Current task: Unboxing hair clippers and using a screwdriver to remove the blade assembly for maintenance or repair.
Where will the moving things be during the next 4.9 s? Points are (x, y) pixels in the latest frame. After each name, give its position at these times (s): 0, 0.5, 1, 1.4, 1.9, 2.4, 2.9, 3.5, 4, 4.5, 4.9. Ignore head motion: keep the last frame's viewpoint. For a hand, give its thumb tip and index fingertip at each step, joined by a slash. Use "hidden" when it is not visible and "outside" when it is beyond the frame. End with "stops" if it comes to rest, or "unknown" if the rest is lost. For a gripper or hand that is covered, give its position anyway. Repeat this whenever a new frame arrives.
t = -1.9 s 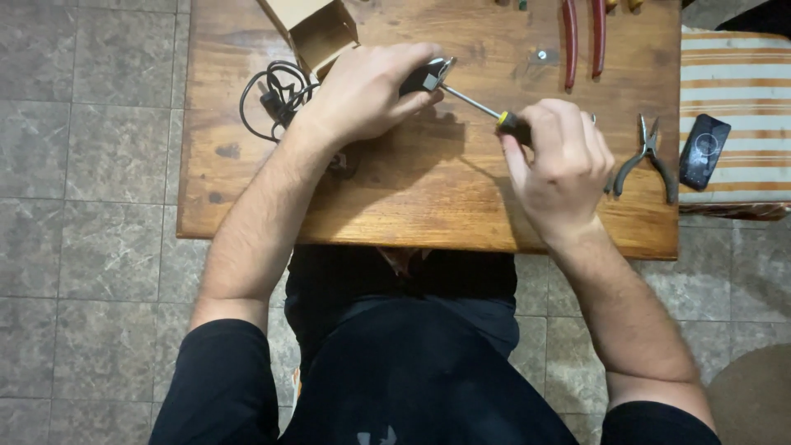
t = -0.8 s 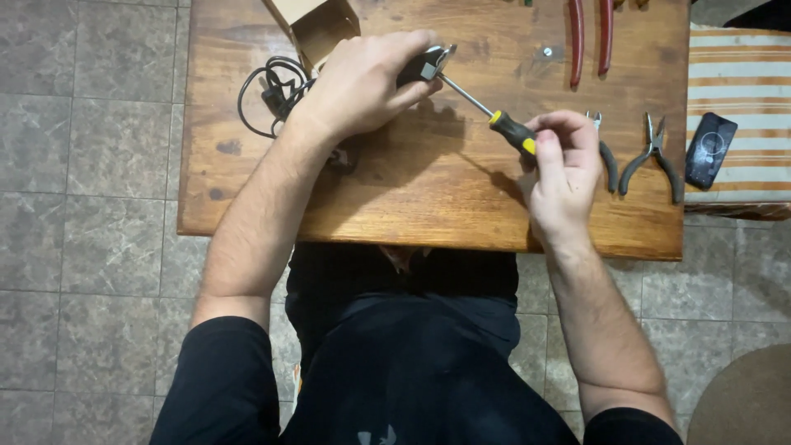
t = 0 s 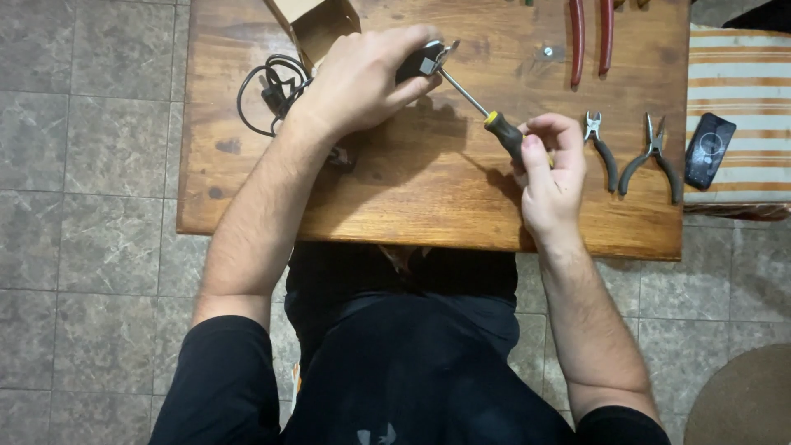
black corded hair clipper: (415, 63) (419, 66) (423, 71) (406, 71) (368, 113) (361, 115) (376, 86) (378, 92) (385, 92) stops
black and yellow screwdriver: (494, 120) (492, 126) (508, 131) (512, 138) (513, 142) (511, 145) (510, 146) (508, 148) (503, 155) (501, 159) (497, 163)
large silver blade plate with two holes: (447, 53) (452, 59) (443, 98) stops
small metal cutter blade: hidden hidden (447, 64) (430, 63) (420, 72) (419, 85) (409, 69) (414, 86) stops
small silver screw: hidden hidden (462, 78) (468, 86) (469, 87) (466, 90) (465, 93) (463, 97) (451, 108) (479, 89) (504, 73)
left hand: (433, 79)/(437, 41) (435, 80)/(438, 43) (436, 86)/(435, 52) (423, 90)/(403, 62) (406, 89)/(398, 70) (388, 99)/(392, 84) (366, 101)/(377, 56) (380, 109)/(380, 70) (431, 119)/(434, 74) (472, 65)/(475, 61) (510, 62)/(515, 50)
right hand: (528, 139)/(536, 128) (499, 145)/(509, 127) (510, 153)/(518, 132) (514, 158)/(523, 133) (516, 160)/(523, 136) (516, 160)/(522, 139) (515, 161)/(522, 140) (515, 163)/(519, 142) (511, 169)/(515, 147) (506, 173)/(505, 153) (503, 179)/(496, 158)

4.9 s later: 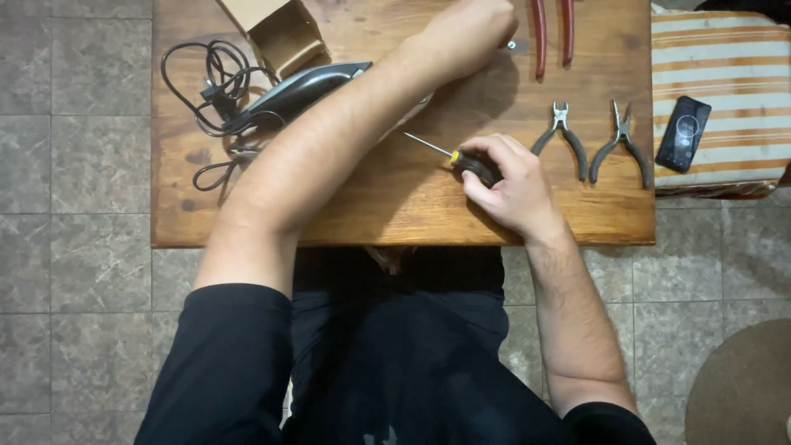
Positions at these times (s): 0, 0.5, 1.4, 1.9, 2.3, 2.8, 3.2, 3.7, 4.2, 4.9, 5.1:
black corded hair clipper: (309, 84) (309, 84) (309, 67) (325, 58) (318, 49) (307, 52) (287, 48) (248, 48) (247, 62) (191, 89) (191, 90)
black and yellow screwdriver: (457, 157) (444, 160) (412, 134) stops
small metal cutter blade: (375, 82) (375, 82) (361, 67) (402, 78) (402, 83) (414, 65) (414, 67) (411, 72) (409, 76) (403, 85) (403, 85)
small silver screw: (467, 67) (496, 43) stops
right hand: (474, 172)/(464, 152) (464, 169)/(458, 152) (424, 115)/(405, 68) (394, 88)/(406, 68) (408, 80)/(410, 78) (418, 67)/(428, 59) (417, 70)/(428, 59) (415, 72)/(427, 67) (417, 74)/(426, 69) (410, 84)/(423, 79) (410, 85)/(423, 79)

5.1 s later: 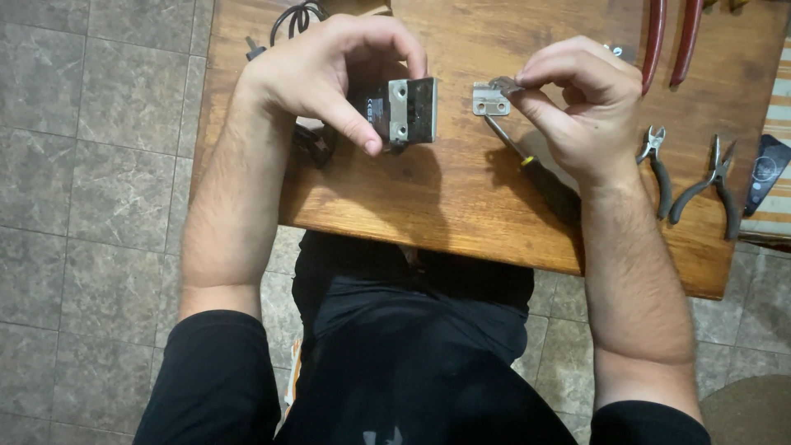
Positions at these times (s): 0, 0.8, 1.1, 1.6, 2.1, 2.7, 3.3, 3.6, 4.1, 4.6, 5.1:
black corded hair clipper: (386, 112) (397, 95) (397, 98) (403, 105) (419, 103) (414, 105) (412, 109) (410, 105) (412, 104) (426, 102) (421, 102)
small metal cutter blade: (506, 85) (493, 94) (468, 103) (466, 113) stops
thin black paintbrush: hidden hidden hidden hidden hidden outside outside outside outside (621, 96) (622, 107)
left hand: (373, 155)/(416, 82) (390, 130)/(412, 69) (391, 134)/(416, 81) (396, 137)/(425, 88) (405, 134)/(430, 78) (395, 143)/(429, 89) (393, 147)/(422, 93) (392, 144)/(427, 89) (395, 138)/(424, 89) (414, 137)/(451, 78) (409, 143)/(453, 79)
right hand: (503, 82)/(521, 79) (499, 93)/(503, 91) (473, 111)/(478, 107) (478, 123)/(478, 107) (480, 114)/(477, 96) outside outside outside outside (657, 85)/(639, 88) (642, 110)/(625, 93)

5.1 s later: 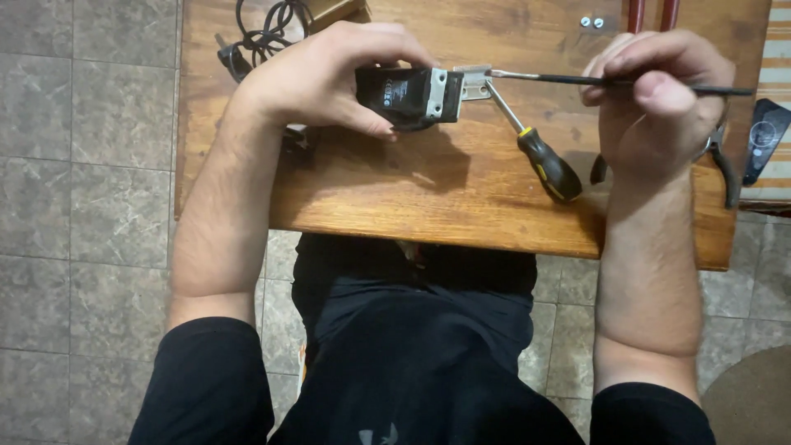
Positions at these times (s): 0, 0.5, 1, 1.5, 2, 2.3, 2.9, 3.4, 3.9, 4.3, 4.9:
black corded hair clipper: (400, 95) (407, 72) (417, 50) (424, 51) (429, 50) (431, 50) (404, 85) (419, 90) stops
large silver blade plate with two holes: (475, 84) (475, 84) (475, 84) (475, 84) (475, 84) (475, 84) (475, 84) (481, 82) (482, 25) (471, 22) (471, 22)
thin black paintbrush: (612, 83) (591, 90) (566, 106) (571, 100) (578, 107) (583, 104) (612, 77) (629, 68) (641, 69) (641, 66) (636, 71)
left hand: (394, 139)/(434, 68) (393, 120)/(421, 52) (407, 106)/(417, 62) (406, 102)/(414, 63) (405, 100)/(416, 58) (405, 97)/(413, 56) (351, 128)/(379, 82) (460, 100)/(451, 69) (448, 109)/(439, 64) (440, 81)/(430, 69) unknown
right hand: (634, 84)/(615, 68) (572, 84)/(563, 81) (554, 103)/(541, 103) (553, 93)/(542, 93) (553, 95)/(540, 96) (563, 95)/(547, 96) (600, 69)/(584, 70) (619, 61)/(604, 59) (633, 60)/(616, 61) (632, 57)/(618, 54) (629, 63)/(613, 62)

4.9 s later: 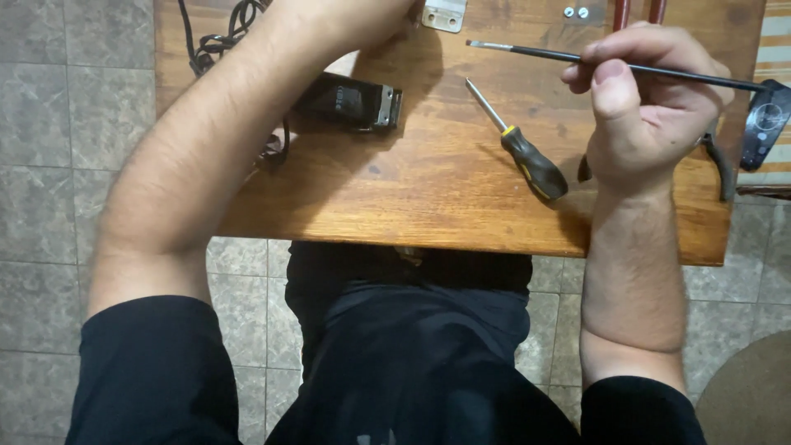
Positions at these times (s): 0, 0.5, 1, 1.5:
black corded hair clipper: (340, 100) (340, 100) (383, 86) (354, 64)
thin black paintbrush: (614, 64) (604, 75) (599, 73) (534, 111)
right hand: (608, 55)/(594, 53) (590, 67)/(575, 64) (585, 64)/(587, 58) (513, 108)/(506, 100)

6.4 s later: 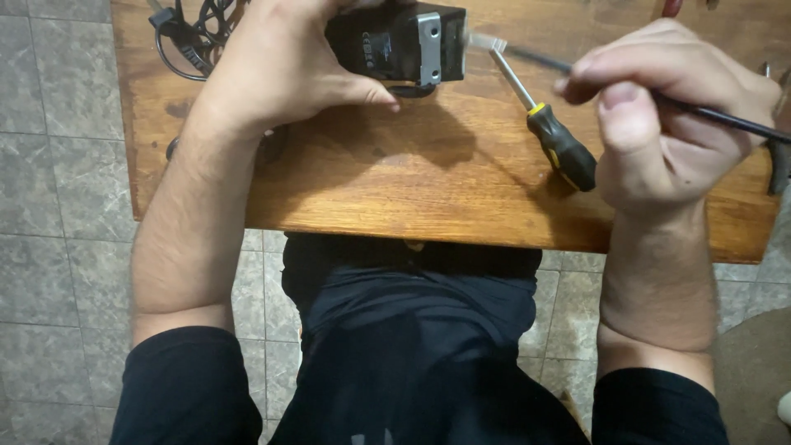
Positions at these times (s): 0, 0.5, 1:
right hand: (615, 77)/(579, 73) (642, 72)/(606, 68) (619, 53)/(586, 62)

